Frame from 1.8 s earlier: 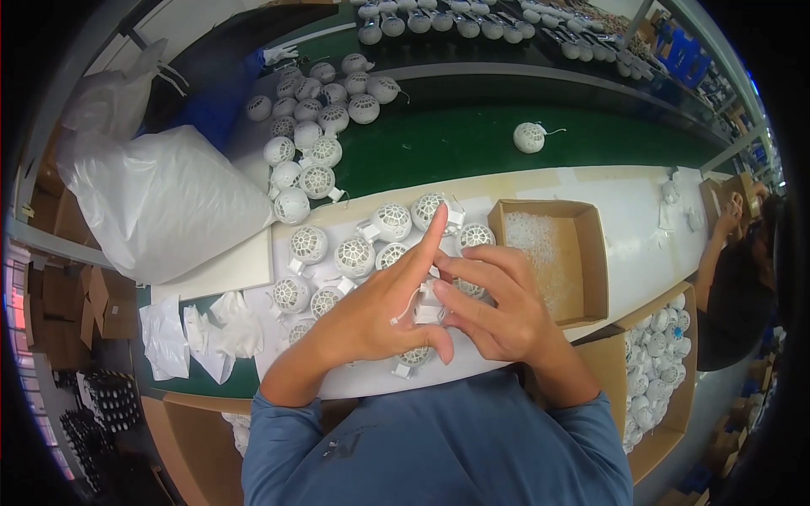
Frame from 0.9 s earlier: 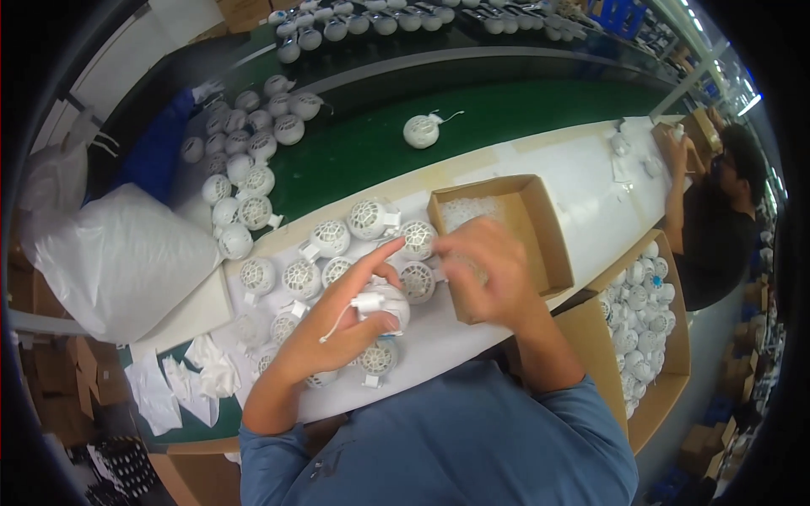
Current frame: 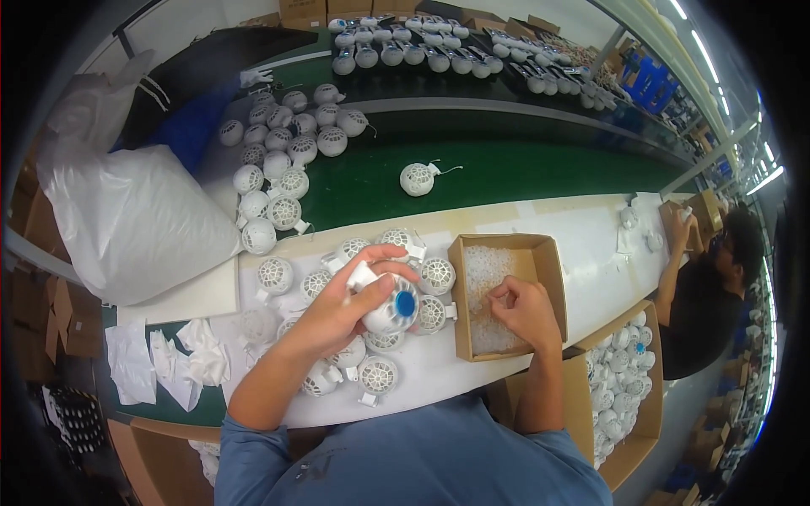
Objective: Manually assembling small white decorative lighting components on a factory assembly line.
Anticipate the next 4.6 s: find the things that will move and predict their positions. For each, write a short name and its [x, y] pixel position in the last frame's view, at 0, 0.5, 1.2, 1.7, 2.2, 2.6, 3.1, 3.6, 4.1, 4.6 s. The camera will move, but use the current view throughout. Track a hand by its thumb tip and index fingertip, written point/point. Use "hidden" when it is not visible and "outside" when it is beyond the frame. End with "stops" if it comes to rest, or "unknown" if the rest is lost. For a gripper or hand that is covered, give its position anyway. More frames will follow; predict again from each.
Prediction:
white lattice ball light: [390, 304] [391, 306] [399, 317] [398, 332] [407, 341] hidden hidden hidden hidden hidden
white lattice ball light: [271, 364] [271, 364] [271, 364] [271, 364] [271, 364] [271, 364] [271, 364] [270, 394] [233, 402] [354, 381]
left hand: [390, 275]/[405, 249] [398, 292]/[399, 277] [418, 317]/[422, 296] [410, 308]/[421, 263] [416, 320]/[426, 280] [212, 424]/[210, 403] [269, 387]/[258, 350] [266, 413]/[242, 387] [252, 389]/[225, 375] [349, 362]/[344, 357]
right hand: [495, 302]/[496, 299] [485, 290]/[486, 279] [428, 311]/[432, 297] [434, 315]/[438, 306] [438, 327]/[441, 316] [482, 311]/[482, 298] [491, 300]/[491, 297] [499, 301]/[494, 296] [463, 321]/[464, 315] [407, 361]/[406, 348]

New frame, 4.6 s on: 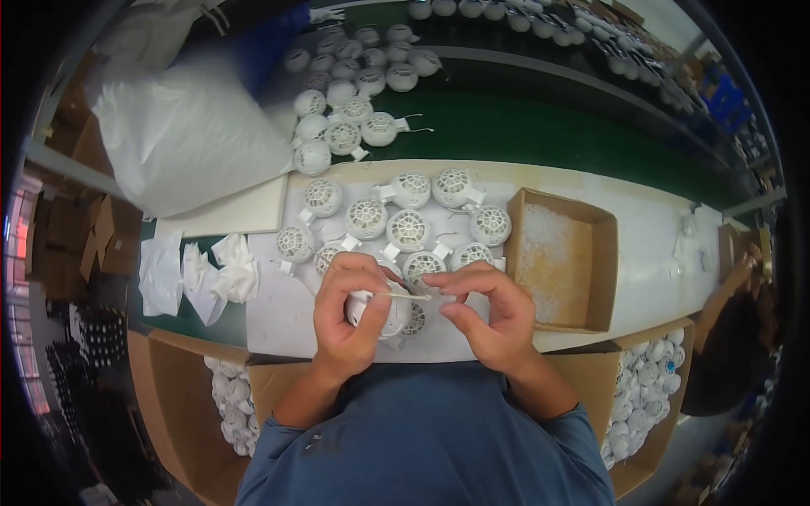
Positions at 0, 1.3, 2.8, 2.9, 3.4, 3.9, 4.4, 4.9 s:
white lattice ball light: [382, 310] [416, 320] [413, 316] [411, 317] [409, 325] [420, 350] [416, 346] [431, 337]
left hand: [383, 292]/[379, 287] [435, 314]/[434, 281] [418, 316]/[400, 284] [412, 318]/[396, 290] [374, 312]/[402, 263] [394, 333]/[434, 296] [391, 328]/[428, 297] [426, 327]/[448, 293]
right hand: [445, 306]/[447, 291] [447, 312]/[451, 300] [527, 273]/[533, 269] [528, 274]/[534, 271] [541, 270]/[544, 270] [477, 303]/[479, 287] [468, 311]/[464, 295] [449, 308]/[448, 295]

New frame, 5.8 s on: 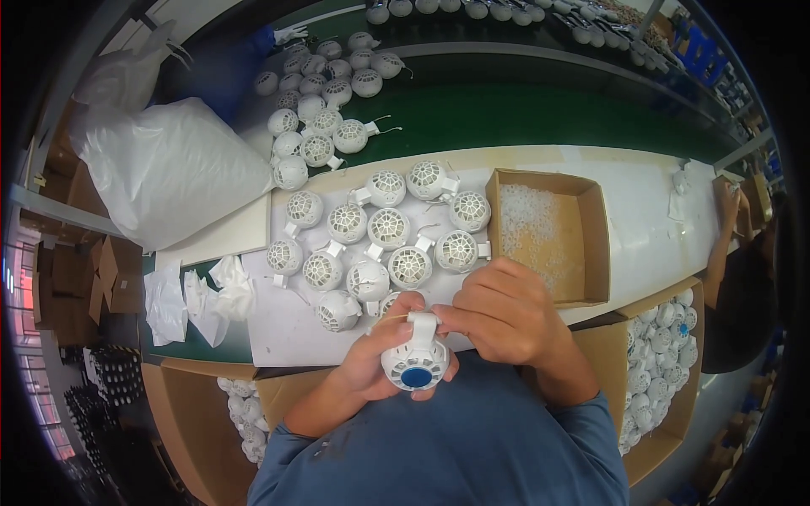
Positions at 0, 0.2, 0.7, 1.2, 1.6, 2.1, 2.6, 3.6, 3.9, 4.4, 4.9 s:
white lattice ball light: [415, 358] [412, 357] [213, 419] hidden hidden hidden hidden hidden hidden hidden hidden
white lattice ball light: [338, 310] [338, 310] [338, 310] [336, 314] [322, 332] [384, 319] [464, 278] [432, 295] [432, 316] [432, 300] [437, 300]
left hand: [402, 323]/[423, 299] [401, 324]/[421, 300] [207, 410]/[191, 401] [353, 328]/[344, 303] [321, 331]/[304, 294] [407, 302]/[406, 272] [474, 280]/[484, 250] [436, 312]/[452, 253] [431, 272]/[475, 260] [434, 376]/[471, 247] [448, 366]/[482, 260]
right hand: [456, 320]/[443, 307] [454, 325]/[439, 311] [523, 253]/[524, 239] [525, 242]/[531, 244] [522, 237]/[525, 238] [527, 229]/[526, 223] [512, 266]/[512, 255] [458, 296]/[458, 283] [469, 292]/[469, 282] [438, 345]/[436, 303] [435, 328]/[432, 296]

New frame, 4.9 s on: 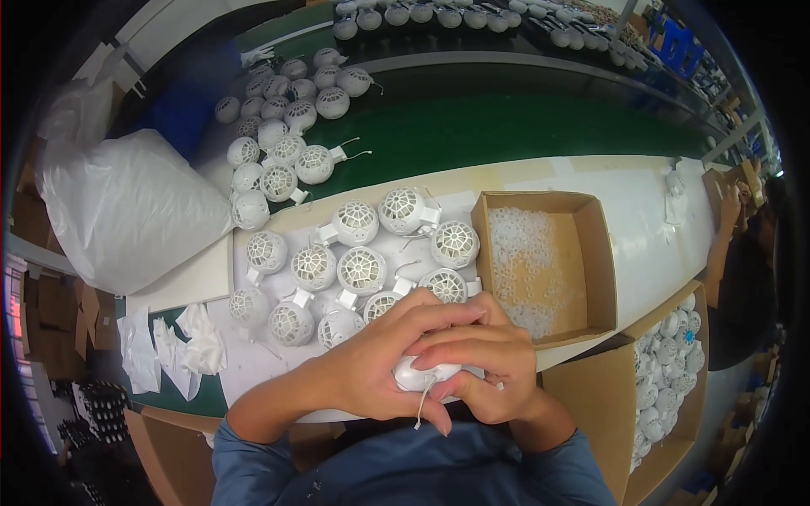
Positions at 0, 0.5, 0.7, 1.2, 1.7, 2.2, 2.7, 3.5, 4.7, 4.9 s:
white lattice ball light: [421, 369] [405, 314] [396, 331] [397, 321] [402, 320] [401, 319] [400, 318] [395, 320] [418, 347] [425, 353]
left hand: [442, 431]/[475, 310] [402, 272]/[419, 235] [384, 272]/[429, 266] [397, 291]/[415, 294] [409, 300]/[422, 297] unknown
right hand: [422, 393]/[416, 357] [508, 291]/[516, 275] [507, 291]/[513, 279] [513, 286]/[519, 279] [507, 291]/[512, 285] [506, 292]/[508, 285] [510, 276]/[511, 272] [467, 328]/[473, 310] [466, 321]/[469, 318] [463, 326]/[467, 319]

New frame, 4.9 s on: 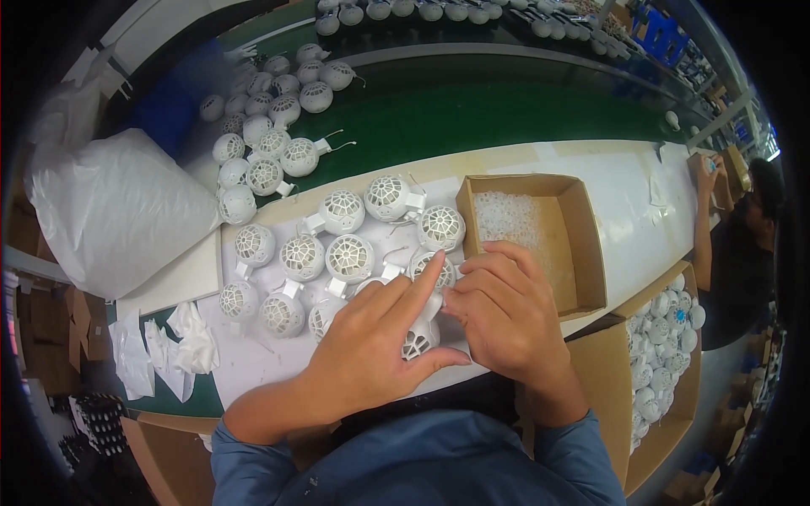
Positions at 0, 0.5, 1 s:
left hand: [448, 355]/[439, 257] [214, 437]/[208, 420] [201, 332]/[217, 309]
right hand: [452, 309]/[456, 301] [501, 278]/[503, 272] [499, 272]/[503, 269]

